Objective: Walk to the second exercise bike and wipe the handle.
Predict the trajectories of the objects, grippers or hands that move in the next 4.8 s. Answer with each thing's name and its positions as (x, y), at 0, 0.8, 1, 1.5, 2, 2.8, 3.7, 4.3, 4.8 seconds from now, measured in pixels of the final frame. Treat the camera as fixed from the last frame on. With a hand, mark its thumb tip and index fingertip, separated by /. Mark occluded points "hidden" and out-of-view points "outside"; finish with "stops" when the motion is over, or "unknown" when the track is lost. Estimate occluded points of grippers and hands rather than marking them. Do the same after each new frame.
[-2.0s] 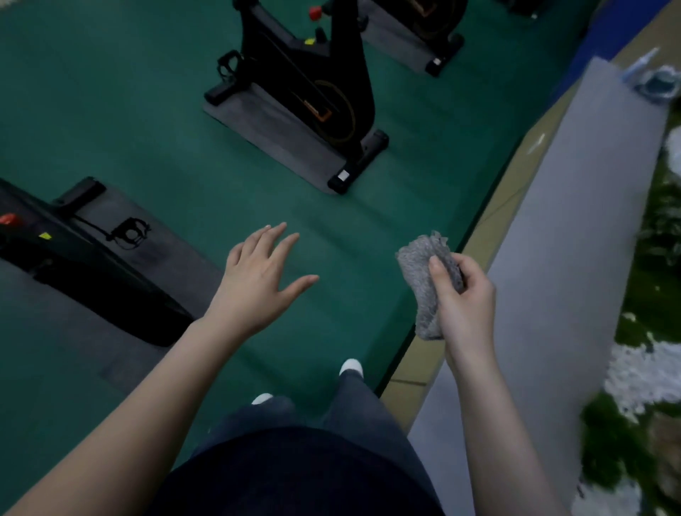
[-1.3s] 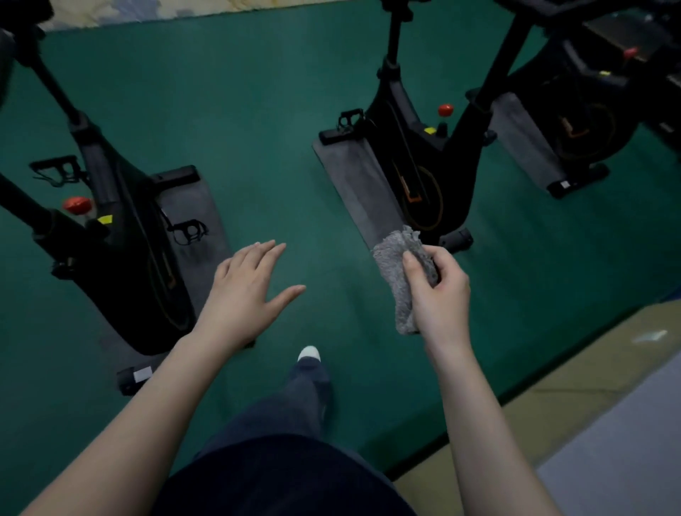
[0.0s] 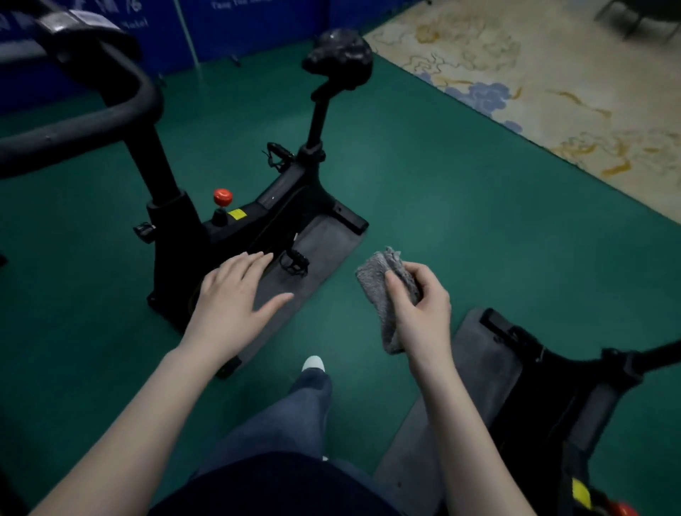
gray cleaning cloth: (383, 293) (372, 110) (345, 92) (246, 63) (119, 38) outside outside outside outside
left hand: (293, 293)/(268, 254) (327, 137)/(286, 137) (313, 138)/(267, 146) (236, 166)/(175, 190) (146, 158)/(72, 211) outside outside outside outside
right hand: (388, 272)/(390, 271) (368, 96)/(367, 97) (340, 79)/(337, 80) (228, 45)/(227, 48) (91, 9)/(84, 19) outside outside outside outside

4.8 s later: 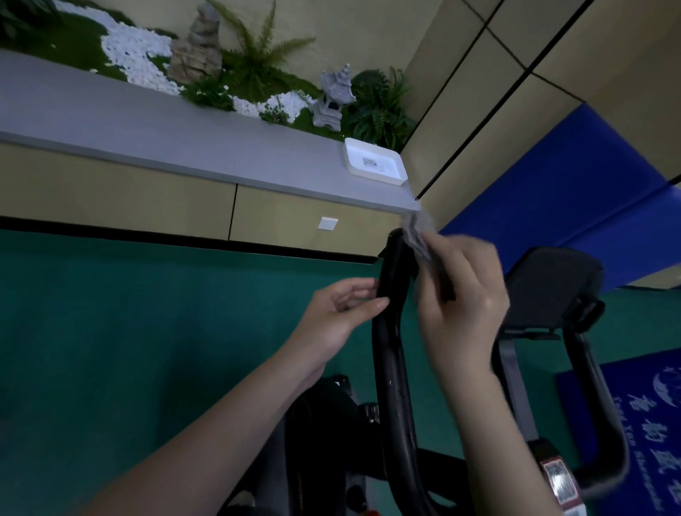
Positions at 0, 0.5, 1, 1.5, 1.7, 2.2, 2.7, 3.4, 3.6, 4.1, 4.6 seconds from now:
gray cleaning cloth: (422, 243) (370, 284) (367, 282) (384, 221) (380, 232) (414, 258) (406, 298) (411, 337) (411, 342) (403, 329) (411, 366)
left hand: (384, 302)/(383, 284) (383, 314)/(385, 303) (383, 316)/(382, 305) (383, 316)/(382, 306) (383, 316)/(382, 306) (384, 317)/(381, 307) (381, 318)/(379, 306) (398, 294)/(397, 277) stops
right hand: (433, 254)/(425, 235) (380, 291)/(370, 279) (378, 272)/(363, 265) (400, 217)/(384, 208) (394, 225)/(378, 213) (426, 228)/(405, 226) (414, 277)/(394, 255) (410, 328)/(424, 314) (403, 322)/(401, 321) (395, 327)/(400, 320) (405, 362)/(408, 351)

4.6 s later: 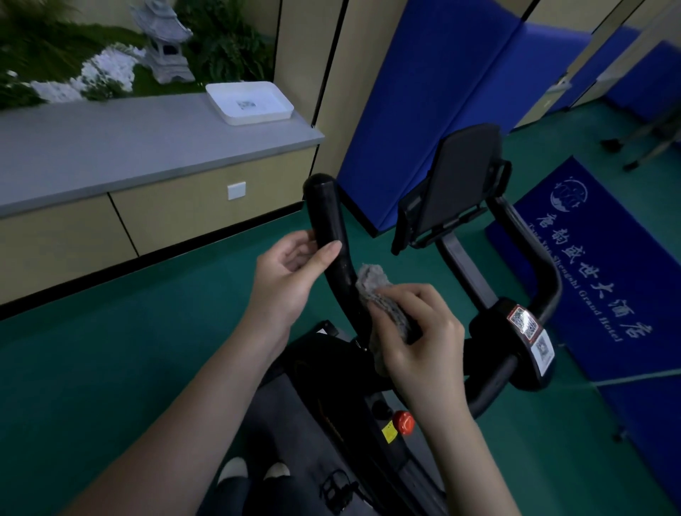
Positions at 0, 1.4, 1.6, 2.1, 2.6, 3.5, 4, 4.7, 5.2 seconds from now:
gray cleaning cloth: (381, 304) (389, 315) (396, 314) (389, 323) (391, 344) (357, 322) (368, 358) (307, 324) (343, 373)
left hand: (336, 244)/(329, 232) (334, 257)/(319, 232) (329, 262)/(315, 224) (351, 251)/(350, 252) (347, 242)/(348, 250) stops
right hand: (374, 304)/(373, 292) (379, 294)/(380, 299) (380, 300)/(377, 306) (383, 322)/(392, 313) (382, 349)/(396, 337) (338, 320)/(357, 320) (357, 358)/(373, 360) (327, 309)/(331, 310) (367, 365)/(363, 374)

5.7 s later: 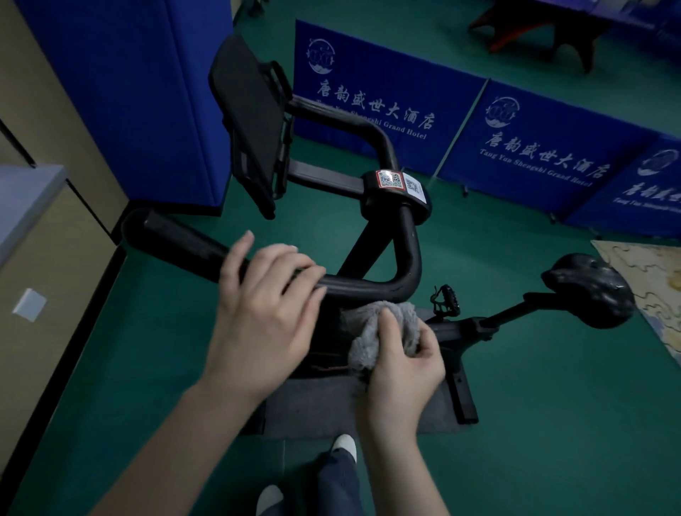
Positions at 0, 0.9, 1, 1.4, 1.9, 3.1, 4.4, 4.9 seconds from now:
gray cleaning cloth: (375, 332) (424, 278) (407, 277) (373, 261) (370, 264) (419, 240) (434, 254) (420, 283)
left hand: (314, 280)/(311, 268) (336, 285)/(328, 272) (336, 286)/(328, 273) (336, 286)/(326, 272) (347, 285)/(327, 274) (391, 282)/(367, 282) (389, 281)/(366, 282) (406, 281)/(377, 280)
right hand: (381, 312)/(384, 314) (409, 276)/(413, 266) (393, 279)/(397, 265) (365, 266)/(365, 254) (363, 269)/(357, 269) (424, 247)/(430, 245) (436, 252)/(441, 253) (409, 270)/(414, 261)

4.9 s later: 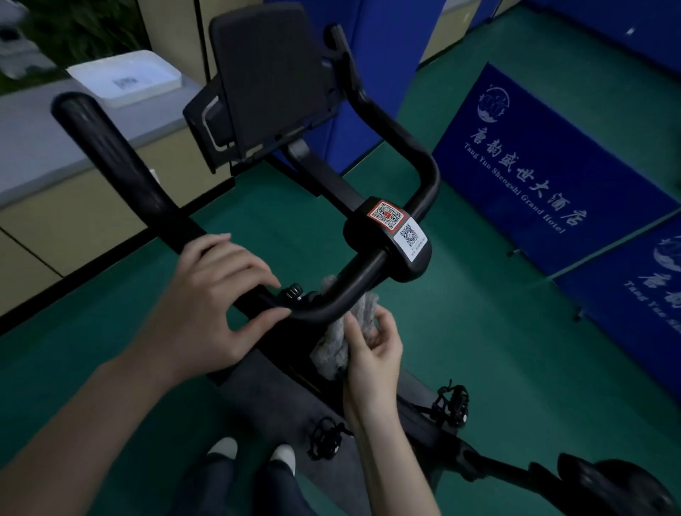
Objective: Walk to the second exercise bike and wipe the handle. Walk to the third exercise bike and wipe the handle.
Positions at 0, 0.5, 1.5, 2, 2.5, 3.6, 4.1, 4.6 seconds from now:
gray cleaning cloth: (343, 334) (345, 350) (334, 257) (342, 269) (305, 270) hidden hidden hidden
left hand: (290, 308)/(277, 292) (308, 325)/(294, 306) (310, 325)/(294, 310) (310, 313)/(292, 293) (250, 340)/(231, 318) unknown
right hand: (344, 314)/(351, 307) (347, 328)/(351, 325) (349, 249)/(332, 244) (345, 261)/(342, 258) (307, 254)/(297, 251) unknown

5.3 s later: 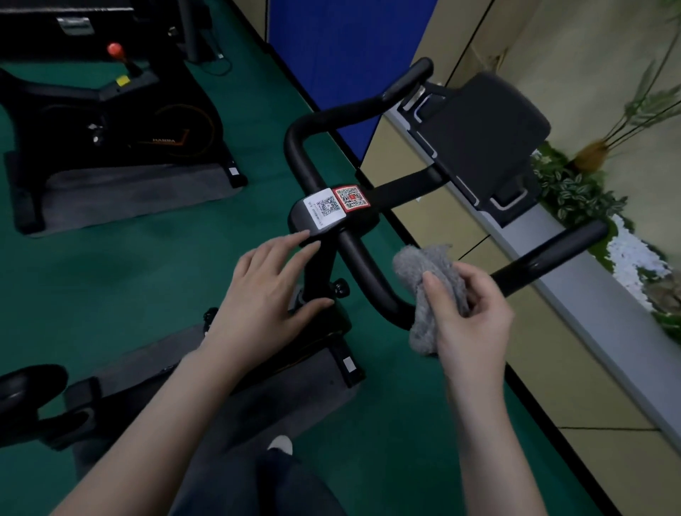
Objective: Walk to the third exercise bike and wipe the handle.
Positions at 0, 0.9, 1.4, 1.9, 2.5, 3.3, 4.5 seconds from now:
gray cleaning cloth: (427, 289) (358, 242) (351, 258) (375, 253) (394, 276) (322, 313) (385, 335)
left hand: (331, 300)/(315, 245) (331, 258)/(349, 202) (326, 247)/(347, 202) (327, 253)/(347, 202) (328, 250)/(346, 201) (317, 256)/(346, 203) (369, 284)/(375, 258)
right hand: (427, 275)/(435, 268) (353, 256)/(359, 233) (344, 275)/(347, 252) (373, 233)/(366, 239) (381, 255)/(380, 264) (330, 298)/(334, 301) (404, 321)/(402, 326)

